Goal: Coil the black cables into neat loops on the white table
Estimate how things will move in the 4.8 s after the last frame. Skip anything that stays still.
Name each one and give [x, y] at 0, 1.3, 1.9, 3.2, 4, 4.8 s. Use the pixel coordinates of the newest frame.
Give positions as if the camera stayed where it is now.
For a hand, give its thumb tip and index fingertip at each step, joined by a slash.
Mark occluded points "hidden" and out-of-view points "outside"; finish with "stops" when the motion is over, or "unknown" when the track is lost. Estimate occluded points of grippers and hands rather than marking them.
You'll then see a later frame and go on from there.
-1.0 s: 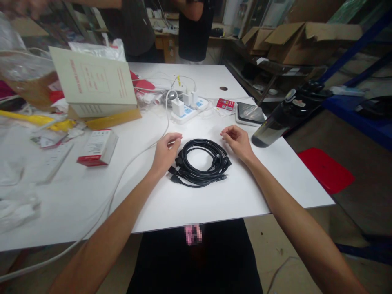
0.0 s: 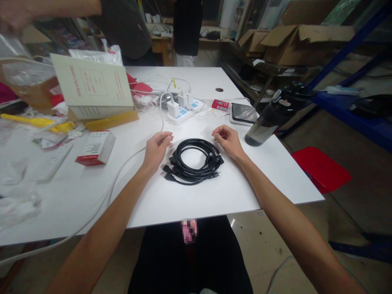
black cable: hidden hidden [223, 117] [204, 198] [193, 179] [189, 172]
black cable: [194, 161] [211, 130] [210, 133] stops
left hand: [173, 137]/[172, 135] [164, 132]/[166, 131] [170, 133]/[171, 134] [83, 204]/[67, 189] [172, 195]/[172, 179] [186, 144]/[185, 143]
right hand: [212, 134]/[214, 135] [202, 145]/[209, 138] [220, 124]/[219, 131] [383, 201]/[343, 199] [192, 205]/[185, 202] [198, 142]/[202, 135]

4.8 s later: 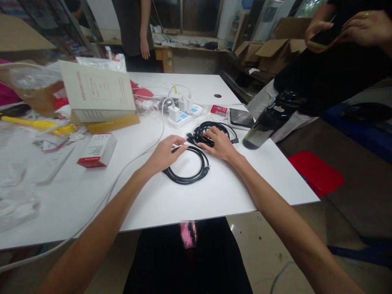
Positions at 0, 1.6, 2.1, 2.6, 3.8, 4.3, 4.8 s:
black cable: hidden [236, 118] [235, 135] [234, 174] [217, 204] [177, 190] [185, 170]
left hand: [187, 146]/[187, 145] [186, 152]/[187, 151] [203, 173]/[199, 142] [159, 214]/[152, 190] [127, 192]/[123, 176] [157, 193]/[160, 167] [161, 167]/[161, 159]
right hand: [199, 144]/[203, 138] [256, 111]/[248, 122] unknown

